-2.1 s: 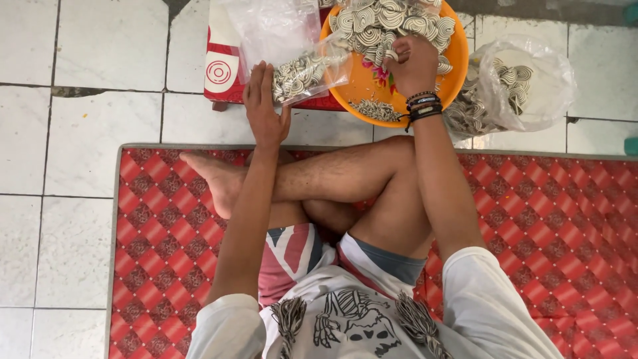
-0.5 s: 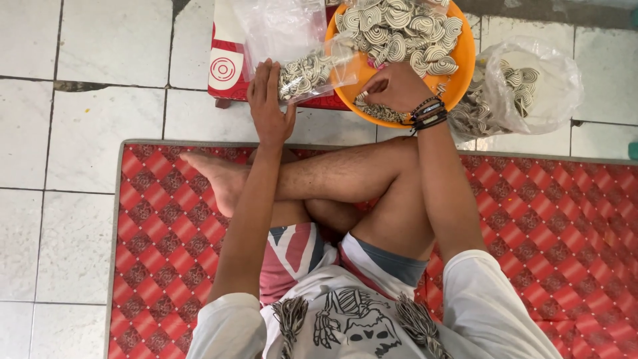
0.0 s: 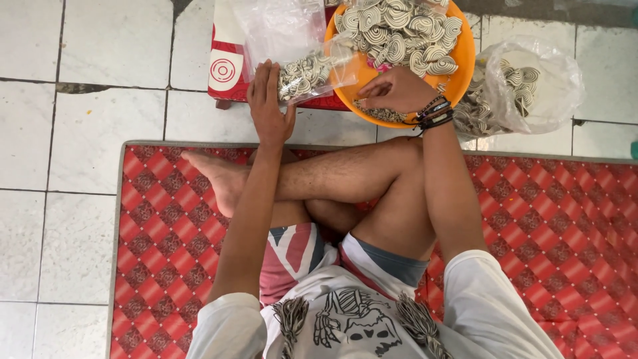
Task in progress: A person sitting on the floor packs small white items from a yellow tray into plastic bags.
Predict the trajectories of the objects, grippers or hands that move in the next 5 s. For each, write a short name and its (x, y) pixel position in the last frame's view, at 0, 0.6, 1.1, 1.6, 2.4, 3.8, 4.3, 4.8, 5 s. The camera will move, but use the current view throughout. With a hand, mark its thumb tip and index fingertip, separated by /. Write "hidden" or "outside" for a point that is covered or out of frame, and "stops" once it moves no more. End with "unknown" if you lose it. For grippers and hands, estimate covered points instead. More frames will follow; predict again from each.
right hand: (364, 108)/(361, 96) (358, 104)/(353, 96) (364, 77)/(363, 68) (351, 62)/(356, 46) (347, 63)/(349, 58) (408, 61)/(406, 56) (405, 73)/(403, 60) (397, 72)/(386, 63) (397, 72)/(383, 65)

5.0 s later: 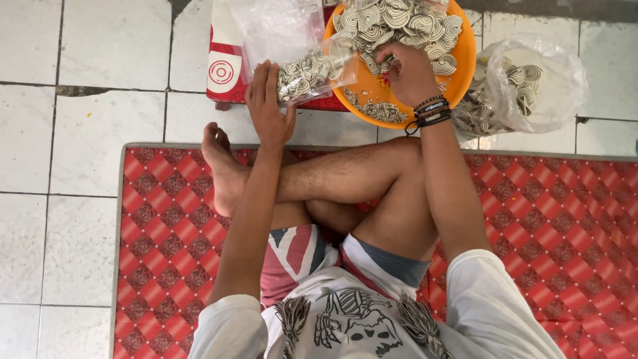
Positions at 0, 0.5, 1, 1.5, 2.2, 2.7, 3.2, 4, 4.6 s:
right hand: (396, 70)/(381, 63) (367, 77)/(371, 64) (388, 58)/(380, 56) (380, 77)/(360, 67) (409, 63)/(400, 63) (387, 74)/(379, 69) (374, 80)/(363, 77) (377, 83)/(367, 76) (361, 102)/(356, 93)

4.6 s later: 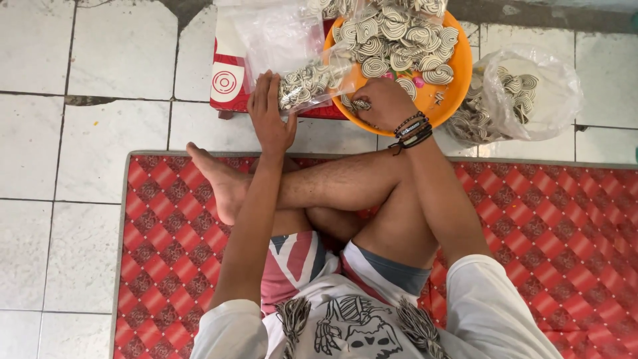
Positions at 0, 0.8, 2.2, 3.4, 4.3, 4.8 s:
right hand: (361, 110)/(356, 101) (374, 103)/(370, 92) (364, 97)/(365, 91) (351, 56)/(356, 29) (346, 93)/(344, 74) (341, 96)/(349, 95)

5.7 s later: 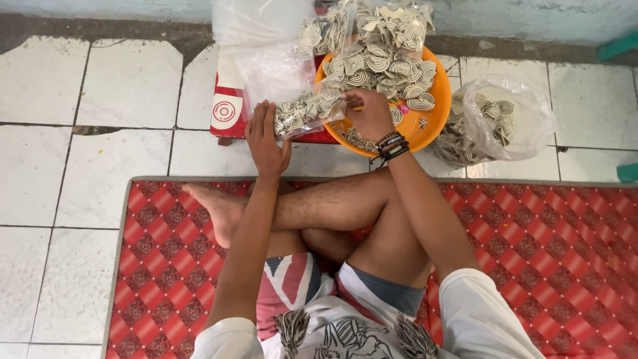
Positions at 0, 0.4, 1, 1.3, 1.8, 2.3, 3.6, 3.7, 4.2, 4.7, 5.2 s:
striped spiral chip: hidden hidden hidden (350, 122) (338, 117) (353, 122) (341, 124) (342, 121) hidden hidden hidden
right hand: (342, 106)/(341, 100) (350, 113)/(346, 105) (344, 115)/(341, 105) (356, 116)/(351, 109) (346, 116)/(343, 108) (360, 120)/(358, 115) (350, 121)/(350, 119) (351, 116)/(350, 115) (345, 109)/(344, 115) (351, 126)/(348, 122) (346, 131)/(338, 126)

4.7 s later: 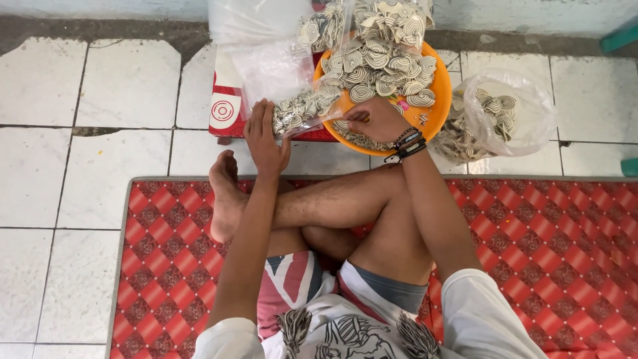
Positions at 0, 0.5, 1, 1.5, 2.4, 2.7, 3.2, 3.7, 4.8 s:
striped spiral chip: hidden (346, 123) (348, 126) (349, 124) (348, 122) (356, 110) (356, 87) (340, 83) hidden
right hand: (350, 123)/(346, 119) (345, 129)/(337, 123) (345, 132)/(336, 129) (341, 129)/(337, 128) (342, 128)/(338, 128) (354, 113)/(346, 109) (350, 85)/(351, 75) (342, 89)/(343, 75) (335, 95)/(332, 86)

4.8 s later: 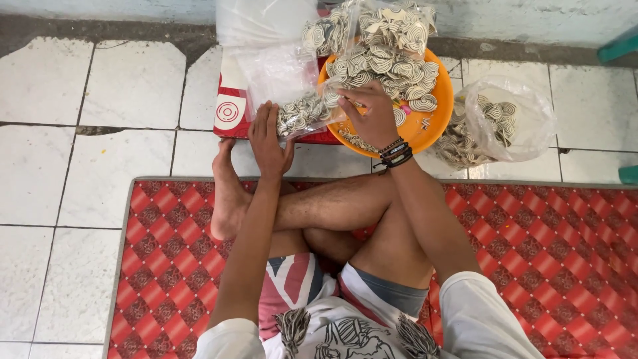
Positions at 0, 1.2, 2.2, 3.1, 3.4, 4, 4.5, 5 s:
right hand: (340, 98)/(337, 90) (338, 100)/(327, 97) (346, 96)/(331, 92) (351, 92)/(333, 94) (333, 104)/(321, 103) (368, 85)/(343, 80) (339, 110)/(342, 74) (352, 96)/(350, 83)

